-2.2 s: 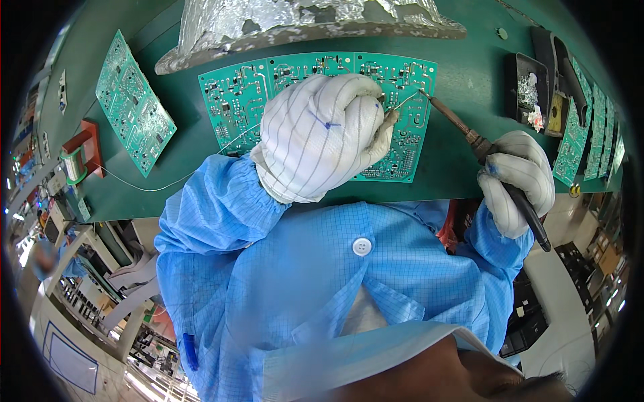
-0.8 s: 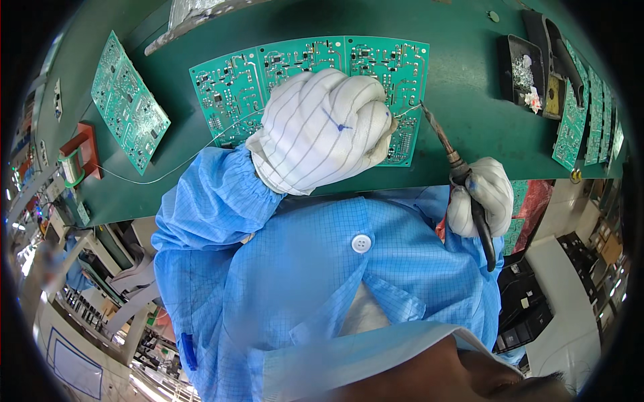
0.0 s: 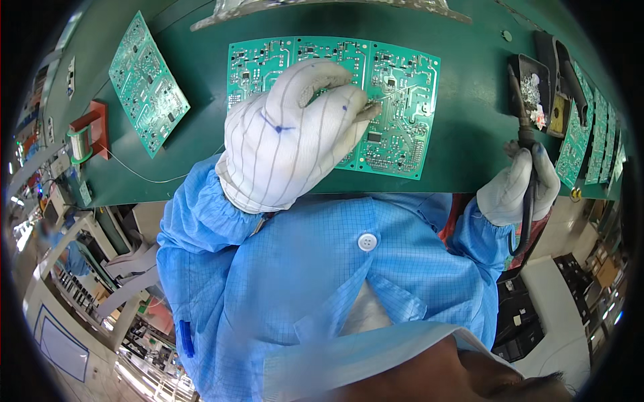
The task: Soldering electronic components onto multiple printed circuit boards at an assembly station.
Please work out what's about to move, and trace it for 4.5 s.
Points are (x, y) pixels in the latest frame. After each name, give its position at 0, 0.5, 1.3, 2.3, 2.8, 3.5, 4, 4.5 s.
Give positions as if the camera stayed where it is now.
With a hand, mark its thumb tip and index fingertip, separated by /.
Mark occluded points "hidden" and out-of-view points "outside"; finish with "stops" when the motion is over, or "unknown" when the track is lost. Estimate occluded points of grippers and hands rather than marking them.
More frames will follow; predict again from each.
soldering iron: (526, 139) (487, 127) (486, 128) (452, 163) (464, 160) (456, 184) (458, 184) (482, 167)
green three-section circuit board panel: (332, 100) (330, 101) (315, 88) stops
solder wire: (214, 153) (231, 154) (224, 153) (229, 149) (234, 149) (237, 149) (234, 154) (238, 165)
left hand: (352, 112)/(355, 99) (331, 126)/(330, 127) (322, 109)/(317, 106) (337, 129)/(338, 128) (350, 142)/(350, 132) (341, 142)/(349, 142) (334, 151)/(340, 149) (341, 146)/(344, 146)
right hand: (522, 155)/(535, 149) (483, 141)/(501, 132) (482, 145)/(500, 136) (443, 180)/(462, 170) (452, 175)/(472, 167) (445, 196)/(467, 189) (446, 198)/(467, 191) (485, 197)/(492, 179)

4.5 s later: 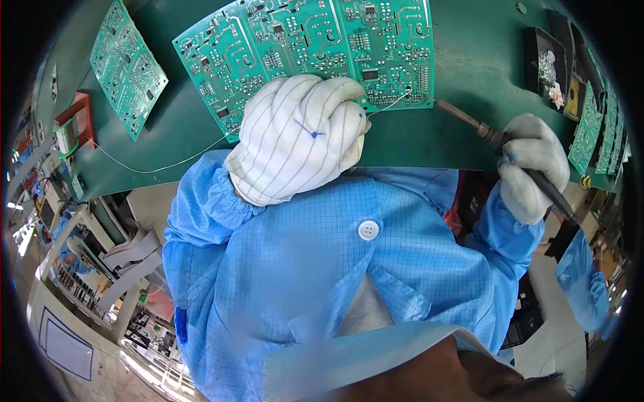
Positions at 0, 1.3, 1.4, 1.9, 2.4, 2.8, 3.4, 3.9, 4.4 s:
soldering iron: (500, 143) (492, 114) (492, 114) (571, 140) (472, 149) (466, 144) (481, 145) (564, 121) (539, 127)
green three-section circuit board panel: (307, 50) (307, 54) (306, 54) (307, 54) (309, 53) (309, 54) (307, 53) (348, 42) (355, 43)
solder wire: (221, 140) (220, 142) (220, 144) (219, 150) (225, 149) (226, 147) (221, 147) (217, 140) (202, 155)
left hand: (339, 115)/(343, 114) (342, 122)/(341, 121) (336, 128)/(334, 126) (325, 136)/(320, 138) (343, 135)/(335, 134) (341, 130)/(337, 131) (333, 134)/(327, 137) (350, 139)/(349, 133) (311, 137)/(313, 136)
right hand: (502, 176)/(511, 157) (506, 158)/(509, 130) (505, 159)/(509, 133) (564, 141)/(575, 140) (474, 185)/(479, 164) (466, 183)/(469, 159) (480, 177)/(487, 160) (555, 131)/(565, 129) (540, 144)/(552, 138)

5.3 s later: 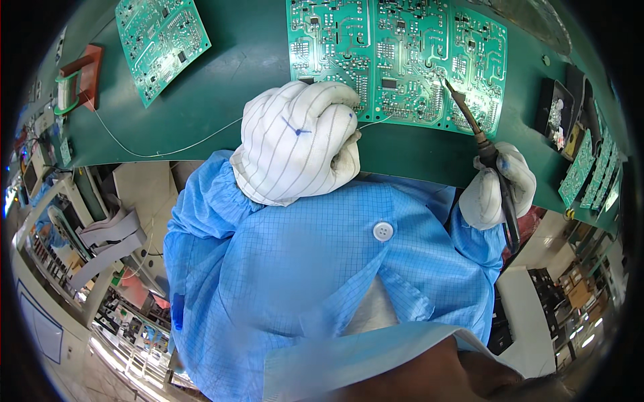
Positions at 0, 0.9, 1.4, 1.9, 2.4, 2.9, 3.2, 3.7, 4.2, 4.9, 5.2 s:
soldering iron: (488, 153) (491, 173) (498, 157) (495, 140) (493, 134) (562, 175) (531, 162) (516, 151) (519, 150) (522, 149) (528, 152)
green three-section circuit board panel: (410, 62) (411, 62) (410, 62) (409, 62) (407, 64) (408, 63) (409, 63) (410, 62) (409, 61) (410, 64) (422, 96)
solder wire: (225, 128) (233, 125) (241, 122) (244, 121) (243, 124) (243, 125) (244, 123) (240, 124) (236, 126) (238, 128) (247, 140)
left hand: (329, 127)/(337, 126) (343, 126)/(352, 128) (364, 128)/(371, 114) (359, 120)/(368, 116) (352, 122)/(361, 122) (362, 115)/(371, 111) (371, 116)/(379, 108) (352, 112)/(363, 111) (340, 115)/(348, 113) (353, 112)/(352, 108) (362, 142)/(364, 137)
right hand: (484, 171)/(501, 162) (487, 191)/(505, 182) (500, 192)/(512, 168) (507, 176)/(510, 155) (508, 172)/(509, 144) (560, 178)/(568, 175) (528, 179)/(542, 172) (507, 165)/(516, 159) (531, 169)/(517, 145) (526, 170)/(529, 157) (528, 172)/(541, 161)

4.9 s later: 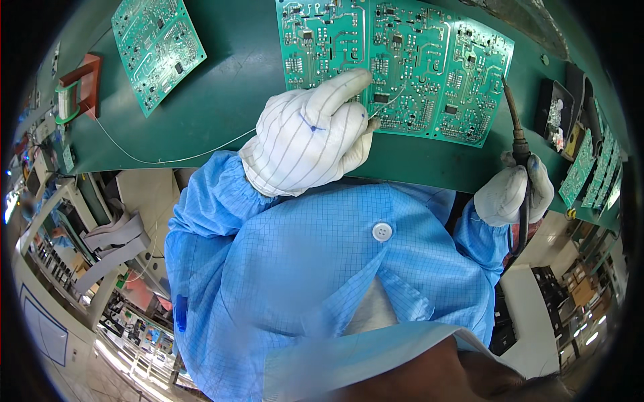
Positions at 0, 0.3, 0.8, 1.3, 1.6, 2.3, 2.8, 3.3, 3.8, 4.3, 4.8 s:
soldering iron: (521, 151) (527, 154) (526, 153) (525, 150) (524, 149) (511, 152) (508, 145) stops
green three-section circuit board panel: (406, 70) (418, 102) (423, 104) (420, 105) stops
solder wire: (238, 138) (246, 149) (249, 149) (250, 148) (250, 149) (267, 117) (271, 118) (274, 116) (270, 116) stops
left hand: (350, 119)/(349, 116) (360, 148)/(361, 144) (363, 147)/(373, 135) (360, 142)/(368, 137) (358, 140)/(365, 136) (405, 111)/(411, 104) (402, 109)/(405, 106) (399, 106)/(405, 106) (405, 113)/(408, 99) (400, 105)/(403, 105) (394, 108)/(399, 109)
right hand: (525, 172)/(529, 159) (527, 175)/(541, 164) (523, 164)/(539, 156) (522, 165)/(538, 160) (525, 166)/(538, 157) (505, 169)/(522, 160) (506, 177)/(519, 155) (511, 175)/(516, 153) (509, 180)/(516, 152) (510, 182)/(518, 153) (511, 182)/(519, 157)

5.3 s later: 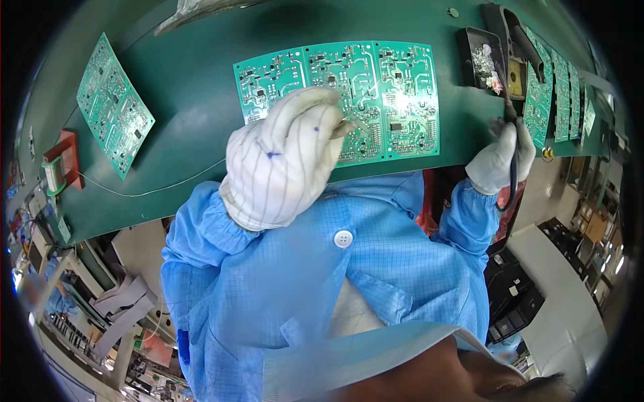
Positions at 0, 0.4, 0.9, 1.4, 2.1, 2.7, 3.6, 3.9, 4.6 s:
soldering iron: (510, 116) (515, 110) (397, 94) (379, 87) (373, 83) (391, 84) (415, 183) (399, 186) (409, 183)
green three-section circuit board panel: (344, 100) (349, 101) (363, 100) stops
solder wire: (211, 167) (170, 194) (178, 175) (183, 174) (185, 173) (185, 173) (202, 193) (204, 187) (206, 186)
left hand: (329, 126)/(332, 115) (257, 133)/(257, 117) (270, 112)/(268, 104) (277, 109)/(272, 100) (276, 105)/(272, 98) (274, 102)/(270, 97) (303, 163)/(304, 160) (309, 154)/(309, 149) (308, 153)/(307, 149)
right hand: (511, 129)/(519, 121) (518, 121)/(524, 112) (414, 123)/(409, 89) (398, 117)/(389, 87) (399, 117)/(386, 85) (417, 115)/(406, 83) (414, 197)/(423, 187) (398, 200)/(408, 191) (411, 193)/(423, 185)

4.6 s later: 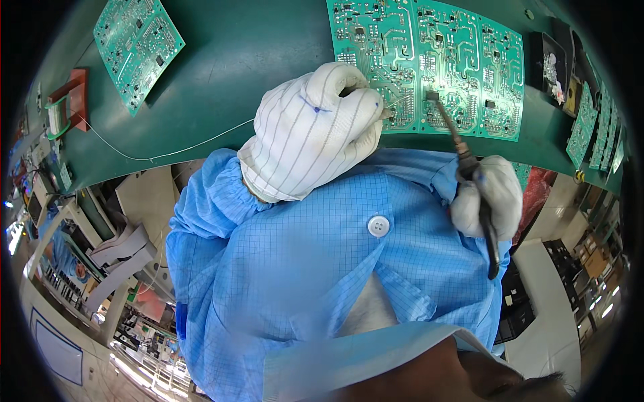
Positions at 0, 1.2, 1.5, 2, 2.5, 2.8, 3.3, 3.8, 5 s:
soldering iron: (469, 167) (476, 157) (449, 175) (434, 168) (434, 167) (446, 171) (555, 137) (443, 167) (481, 161)
solder wire: (234, 128) (217, 157) (219, 157) (222, 156) (223, 156) (222, 156) (226, 157) stops
left hand: (364, 109)/(368, 103) (324, 142)/(326, 141) (325, 143)/(327, 142) (328, 145)/(327, 141) (333, 141)/(330, 137) (329, 142)/(328, 138) (329, 148)/(330, 144) (339, 138)/(339, 135) (335, 142)/(335, 139)
right hand: (465, 179)/(486, 173) (475, 188)/(488, 172) (450, 212)/(459, 190) (439, 209)/(446, 180) (440, 204)/(445, 178) (448, 208)/(449, 184) (552, 152)/(564, 139) (448, 211)/(455, 180) (483, 203)/(489, 174)

